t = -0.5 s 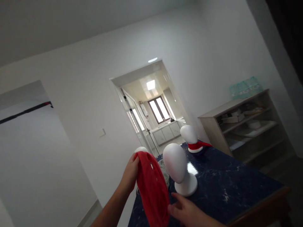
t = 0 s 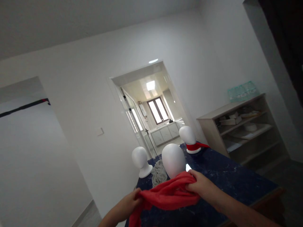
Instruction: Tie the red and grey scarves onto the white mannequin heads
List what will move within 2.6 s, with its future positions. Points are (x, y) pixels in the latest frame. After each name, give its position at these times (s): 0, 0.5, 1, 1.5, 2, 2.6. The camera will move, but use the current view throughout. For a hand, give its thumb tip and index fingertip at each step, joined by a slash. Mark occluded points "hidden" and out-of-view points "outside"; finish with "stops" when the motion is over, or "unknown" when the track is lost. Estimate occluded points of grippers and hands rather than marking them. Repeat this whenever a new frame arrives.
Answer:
red scarf: (168, 194) (170, 194) (170, 184) (171, 191) (176, 170) (187, 136)
left hand: (146, 198)/(146, 197) (171, 177)/(173, 161) (163, 170)/(170, 164) (171, 168)/(178, 157) (163, 141)/(160, 130) (140, 137)/(145, 134)
right hand: (187, 188)/(184, 181) (166, 184)/(168, 166) (178, 175)/(173, 170) (180, 191)/(179, 189) (189, 209)/(174, 197) (196, 137)/(194, 138)

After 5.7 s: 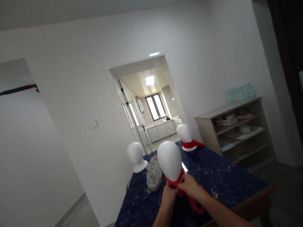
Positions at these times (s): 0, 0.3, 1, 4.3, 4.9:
red scarf: (178, 183) (176, 185) (175, 186) (199, 154) (202, 154)
white mannequin head: (170, 165) (170, 165) (170, 165) (196, 142) (196, 142)
left hand: (182, 190)/(180, 180) (177, 184)/(178, 181) (175, 187)/(175, 183) (179, 193)/(175, 177) (179, 193)/(176, 179)
right hand: (177, 187)/(178, 185) (186, 183)/(180, 171) (180, 195)/(176, 192) (197, 150)/(204, 145) (205, 163)/(209, 158)

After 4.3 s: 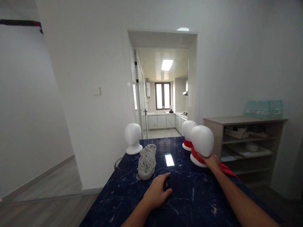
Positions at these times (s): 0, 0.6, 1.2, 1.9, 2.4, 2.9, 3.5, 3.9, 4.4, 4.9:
white mannequin head: (133, 137) (133, 137) (133, 137) (133, 137) (131, 137) (133, 137) (129, 132) (159, 151) (167, 160) (165, 161)
left hand: (170, 192)/(170, 174) (170, 192)/(171, 176) (144, 163)/(143, 160) (139, 147)/(129, 143) (134, 149)/(124, 145) (139, 148)/(129, 145) (138, 140)/(128, 139) (167, 164)/(158, 156) (173, 175)/(163, 164) (157, 177)/(150, 167)
right hand: (199, 153)/(208, 150) (206, 170)/(211, 166) (171, 175)/(172, 173) (171, 172)/(172, 168) (171, 173)/(173, 168) (171, 172)/(173, 168) (172, 171)/(174, 167) (178, 161)/(174, 160) (176, 169)/(172, 168) (177, 169)/(174, 170)

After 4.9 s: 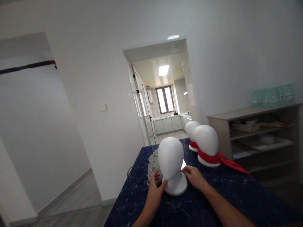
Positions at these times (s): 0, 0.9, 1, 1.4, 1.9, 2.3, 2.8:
grey scarf: (153, 165) (153, 165) (153, 165) (153, 165) (153, 165) (155, 164) (144, 166)
left hand: (166, 180)/(158, 171) (173, 194)/(170, 177) (172, 194)/(170, 177) (169, 190)/(170, 180) (162, 183)/(162, 176) (164, 175)/(161, 176) (131, 144)/(133, 148)
right hand: (185, 171)/(182, 171) (181, 174)/(177, 168) (181, 174)/(177, 168) (184, 177)/(177, 166) (186, 174)/(180, 167) (190, 171)/(187, 167) (189, 169)/(188, 166)

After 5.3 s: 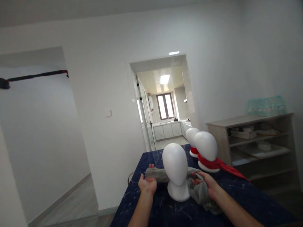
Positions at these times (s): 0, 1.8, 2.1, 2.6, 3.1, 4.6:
grey scarf: (195, 183) (205, 195) (207, 195) (186, 194) (191, 195) (210, 189)
right hand: (195, 172)/(193, 173) (182, 195)/(179, 192) (186, 193)/(180, 187) (194, 187)/(185, 182) (194, 208)/(187, 203) (239, 192)/(236, 194)

